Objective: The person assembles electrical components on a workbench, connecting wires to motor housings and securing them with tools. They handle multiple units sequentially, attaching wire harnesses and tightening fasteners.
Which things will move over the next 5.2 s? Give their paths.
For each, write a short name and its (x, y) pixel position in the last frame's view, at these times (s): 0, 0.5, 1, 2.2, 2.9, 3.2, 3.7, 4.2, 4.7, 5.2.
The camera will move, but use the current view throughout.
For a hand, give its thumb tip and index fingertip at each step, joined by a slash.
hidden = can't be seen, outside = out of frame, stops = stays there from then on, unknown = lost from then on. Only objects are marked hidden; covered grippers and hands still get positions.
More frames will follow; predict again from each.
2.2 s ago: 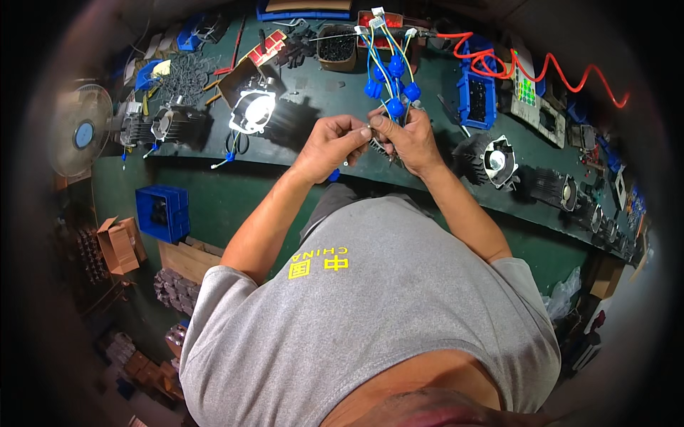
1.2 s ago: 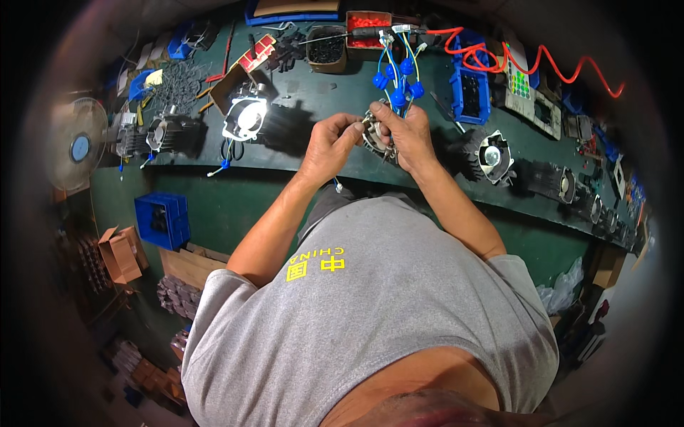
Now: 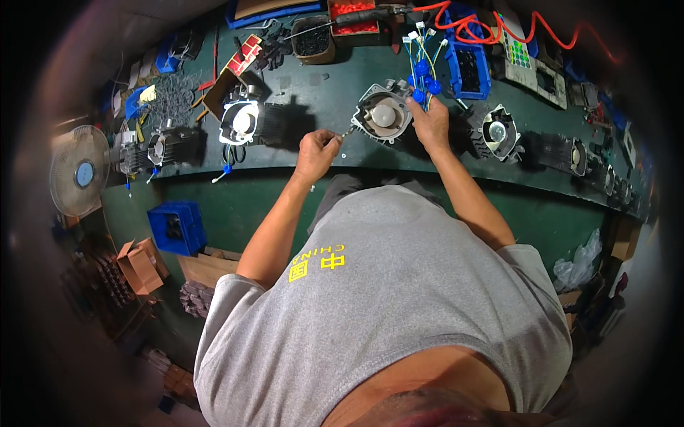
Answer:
sensor wire with blue cap: (324, 156) (333, 164) (312, 153) (329, 162) (338, 167) (309, 139) (306, 147) (319, 153) (332, 159) (335, 164)
left hand: (340, 138)/(340, 142) (351, 128)/(352, 135) (356, 131)/(348, 132) (347, 126)/(351, 131) (354, 132)/(356, 137) (353, 132)/(346, 132) (355, 133)/(351, 134) (355, 132)/(349, 136) stops

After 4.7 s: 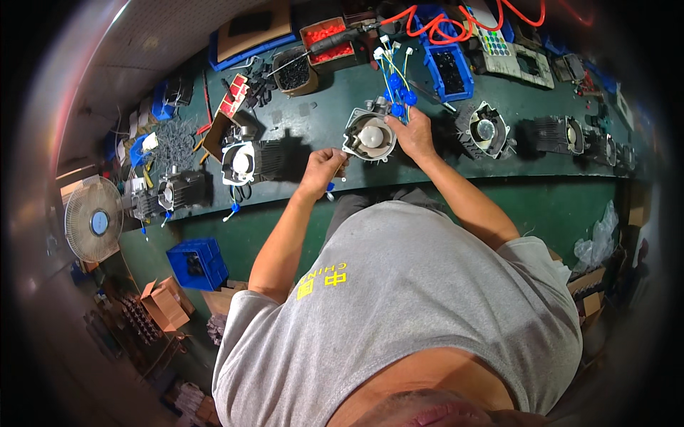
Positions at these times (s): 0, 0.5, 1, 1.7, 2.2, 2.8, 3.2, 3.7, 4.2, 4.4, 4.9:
bundle of wire harnesses with blue caps: (400, 95) (393, 96) (392, 94) (456, 130) (484, 184) (525, 151) (518, 122) (515, 105) (522, 111) stops
sensor wire with blue cap: hidden hidden hidden hidden (448, 203) (443, 171) (445, 177) (445, 179) (462, 175) (471, 174) (484, 159)
finned metal cylinder housing: (484, 130) (484, 130) (484, 130) (484, 130) (484, 130) (484, 130) (484, 130) (485, 130) (509, 131) stops
left hand: (344, 152)/(347, 159) (344, 155)/(345, 160) (342, 155)/(340, 159) (424, 150)/(448, 137) (432, 201)/(444, 194) (461, 144)/(454, 139) (461, 149)/(456, 151) (458, 147)/(456, 155) (483, 142)/(480, 149) (492, 145)/(487, 148) (496, 144)/(492, 140)
right hand: (387, 118)/(394, 115) (383, 120)/(394, 119) (385, 118)/(390, 114) (443, 157)/(434, 156) (472, 198)/(461, 204) (511, 158)/(510, 150) (510, 132)/(505, 125) (507, 113)/(501, 107) (511, 125)/(501, 120) (508, 128)/(499, 128) (508, 129)/(502, 130)

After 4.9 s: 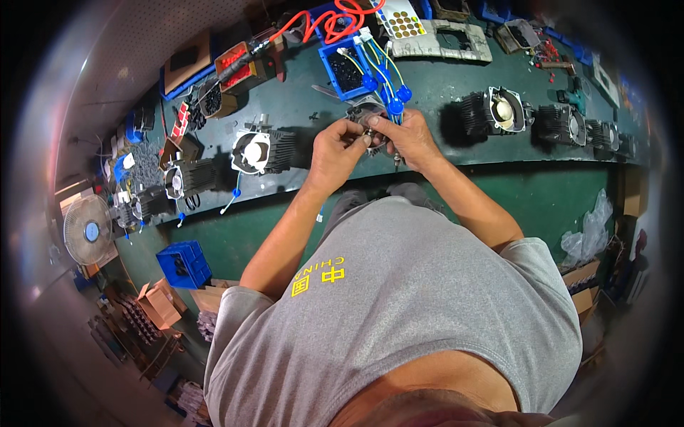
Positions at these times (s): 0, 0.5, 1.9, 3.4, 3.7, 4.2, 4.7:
bundle of wire harnesses with blue caps: (389, 93) (396, 93) (404, 87) stops
sensor wire with blue cap: (347, 158) hidden (336, 148) (333, 165) (337, 154) (337, 164) (303, 164)
left hand: (367, 138)/(363, 135) (367, 138)/(365, 131) (339, 151)/(337, 148) (343, 142)/(345, 146) (346, 146)/(342, 147) (345, 141)/(346, 145) (348, 146)/(341, 147)
right hand: (371, 120)/(371, 122) (373, 117)/(373, 120) (393, 111)/(396, 106) stops

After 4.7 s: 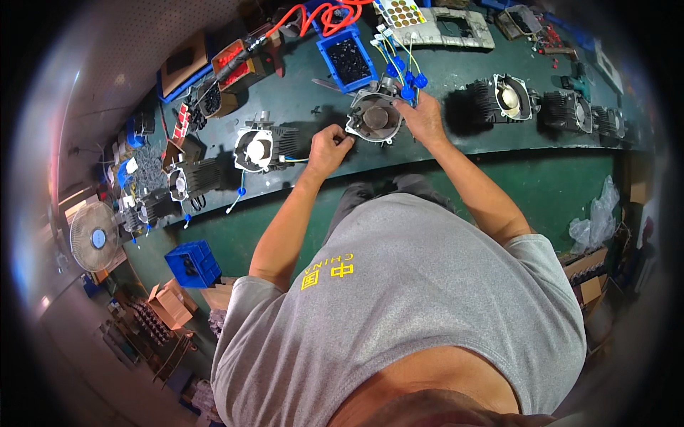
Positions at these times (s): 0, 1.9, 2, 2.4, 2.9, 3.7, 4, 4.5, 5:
sensor wire with blue cap: (307, 160) (309, 177) (311, 177) hidden hidden hidden (343, 157) stops

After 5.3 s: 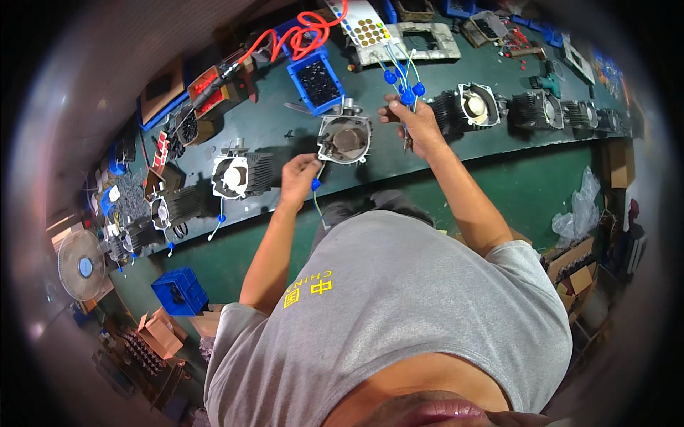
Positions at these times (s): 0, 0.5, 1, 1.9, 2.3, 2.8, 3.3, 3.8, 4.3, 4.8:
bundle of wire harnesses with blue caps: (405, 88) (417, 80) (442, 102) (442, 171) (452, 177) (457, 197) (532, 151) (506, 104) (495, 81) (487, 82)
sensor wire with blue cap: hidden (403, 114) (424, 112) (426, 158) (431, 162) (422, 174) (412, 145) (425, 117) (430, 135) (416, 166)
left hand: (315, 161)/(316, 159) (397, 150)/(391, 142) (397, 151)/(403, 155) (367, 175)/(378, 175) (383, 181)/(387, 181) (376, 144)/(382, 139) (392, 84)/(406, 99) (432, 109)/(430, 107) (438, 132)/(436, 133) (438, 146)/(437, 146)
right hand: (391, 104)/(386, 99) (399, 98)/(389, 93) (420, 123)/(410, 117) (441, 191)/(424, 184) (441, 197)/(436, 188) (441, 210)/(430, 208) (514, 154)/(508, 151) (483, 116)/(492, 115) (486, 93)/(486, 87) (481, 92)/(481, 93)

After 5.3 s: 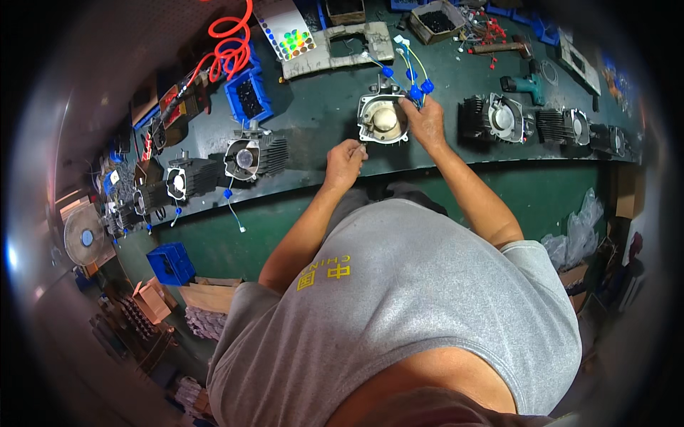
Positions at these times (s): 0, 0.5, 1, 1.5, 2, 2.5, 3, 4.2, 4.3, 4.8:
sensor wire with blue cap: (335, 176) (347, 173) (343, 178) (352, 179) (356, 175) (345, 171) (349, 180) (349, 171) (346, 170) (341, 176)

